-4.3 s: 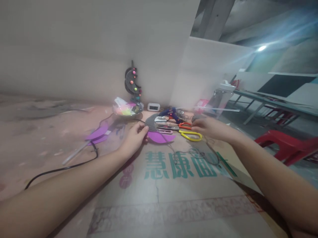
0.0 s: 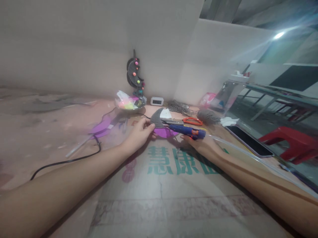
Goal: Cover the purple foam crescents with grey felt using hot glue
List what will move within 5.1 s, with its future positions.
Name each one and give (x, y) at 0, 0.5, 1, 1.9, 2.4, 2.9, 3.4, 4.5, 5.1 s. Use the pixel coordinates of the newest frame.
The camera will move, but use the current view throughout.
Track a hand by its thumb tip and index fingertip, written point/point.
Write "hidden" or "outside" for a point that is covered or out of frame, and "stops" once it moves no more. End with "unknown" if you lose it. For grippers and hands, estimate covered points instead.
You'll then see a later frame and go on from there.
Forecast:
purple foam crescent partly wrapped in grey: (160, 130) (158, 127) (159, 126) (157, 124) (155, 122) (161, 128) (164, 133) (169, 141) (168, 141)
blue hot glue gun: hidden (201, 112) (178, 101) (173, 107) stops
strand of grey yarn: hidden (190, 147) (190, 147) (190, 147) (190, 147) (190, 147) hidden (178, 135) (172, 135)
left hand: (155, 125)/(154, 125) (152, 122)/(151, 123) (153, 122)/(152, 124) (152, 120)/(150, 122) (148, 119)/(148, 120) (155, 122)/(153, 124) (160, 127)/(159, 128) (165, 132)/(160, 134) (164, 131)/(160, 133)

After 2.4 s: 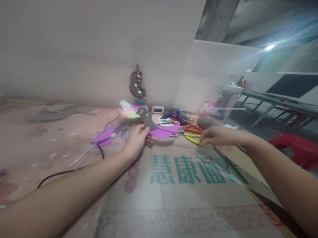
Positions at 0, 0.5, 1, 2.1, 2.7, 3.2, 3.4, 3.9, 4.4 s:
purple foam crescent partly wrapped in grey: (157, 131) (162, 137) (165, 142) (170, 149) (169, 149) (167, 152) (167, 154) (167, 153) (168, 149)
strand of grey yarn: (198, 152) (198, 152) hidden (179, 143) (173, 144) (172, 148) (172, 149) (172, 148) (176, 142)
left hand: (150, 128)/(150, 129) (156, 131)/(155, 133) (162, 136)/(160, 136) (166, 140)/(161, 143) (165, 139)/(161, 142) (166, 143)/(164, 148) (167, 145)/(164, 150) (167, 145)/(165, 149) (166, 139)/(162, 145)
right hand: (203, 143)/(202, 145) (195, 127)/(193, 125) (172, 151)/(173, 142) (184, 138)/(183, 139) (172, 149)/(171, 149) (171, 151)/(172, 156) (172, 148)/(175, 152) (171, 148)/(174, 152) (179, 137)/(176, 138)

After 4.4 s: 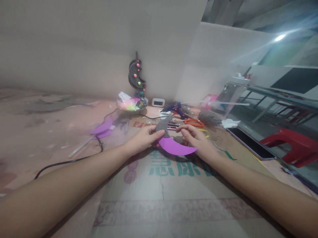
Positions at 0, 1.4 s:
purple foam crescent partly wrapped in grey: (168, 141) (163, 136)
left hand: (166, 131)/(163, 138) (160, 126)/(161, 123)
right hand: (180, 130)/(177, 131) (172, 150)/(164, 140)

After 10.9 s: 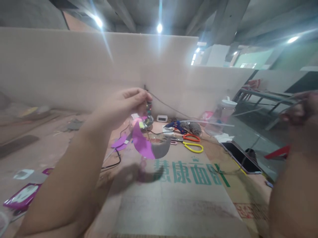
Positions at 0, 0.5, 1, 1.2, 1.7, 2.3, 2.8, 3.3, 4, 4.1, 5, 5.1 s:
purple foam crescent partly wrapped in grey: (151, 149) (151, 152) (153, 164) (164, 165) (152, 151) (155, 158) (148, 152) (154, 151) (147, 148) (149, 149) stops
strand of grey yarn: (189, 116) (211, 91) (206, 89) (205, 93) (204, 94) (202, 92) (203, 93) (202, 92) (202, 92) (202, 93) (179, 104) (167, 113)
left hand: (149, 96)/(149, 104) (160, 69)/(166, 69) (162, 44)/(170, 42) (162, 49)/(169, 47) (159, 53)/(166, 50) (155, 60)/(160, 56) (153, 62)/(160, 58) (154, 60)/(160, 57) (152, 62)/(159, 59) (152, 63)/(159, 59) (158, 69)/(161, 67) (160, 69)/(163, 67)
right hand: (303, 97)/(297, 100) (272, 107)/(269, 108) (257, 109)/(254, 111) (256, 110)/(253, 111) (256, 109)/(252, 112) (256, 109)/(252, 111) (258, 109)/(253, 112) (257, 109)/(254, 112) (257, 109)/(252, 112) (257, 109)/(252, 112) (241, 122)/(240, 109) (241, 113)/(237, 103)

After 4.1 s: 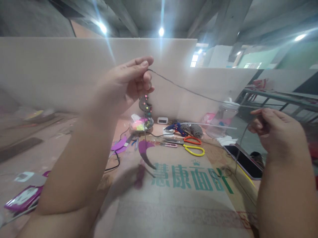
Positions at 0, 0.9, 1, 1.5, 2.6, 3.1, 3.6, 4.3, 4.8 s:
purple foam crescent partly wrapped in grey: (144, 153) (144, 154) (145, 153) (154, 159) (151, 165) (156, 159) (151, 162) (157, 160) (155, 168)
strand of grey yarn: (199, 95) (174, 106) (162, 116) (169, 113) stops
left hand: (145, 66)/(152, 62) (151, 71)/(154, 70) (154, 72)/(157, 70) (157, 75)/(163, 71) (159, 76)/(163, 73) stops
right hand: (259, 111)/(255, 114) (243, 124)/(242, 111) (242, 115)/(237, 104) (175, 121)/(169, 105) (178, 126)/(171, 115) (181, 120)/(170, 118) (185, 120)/(173, 118) (183, 122)/(171, 120) (180, 126)/(169, 122)

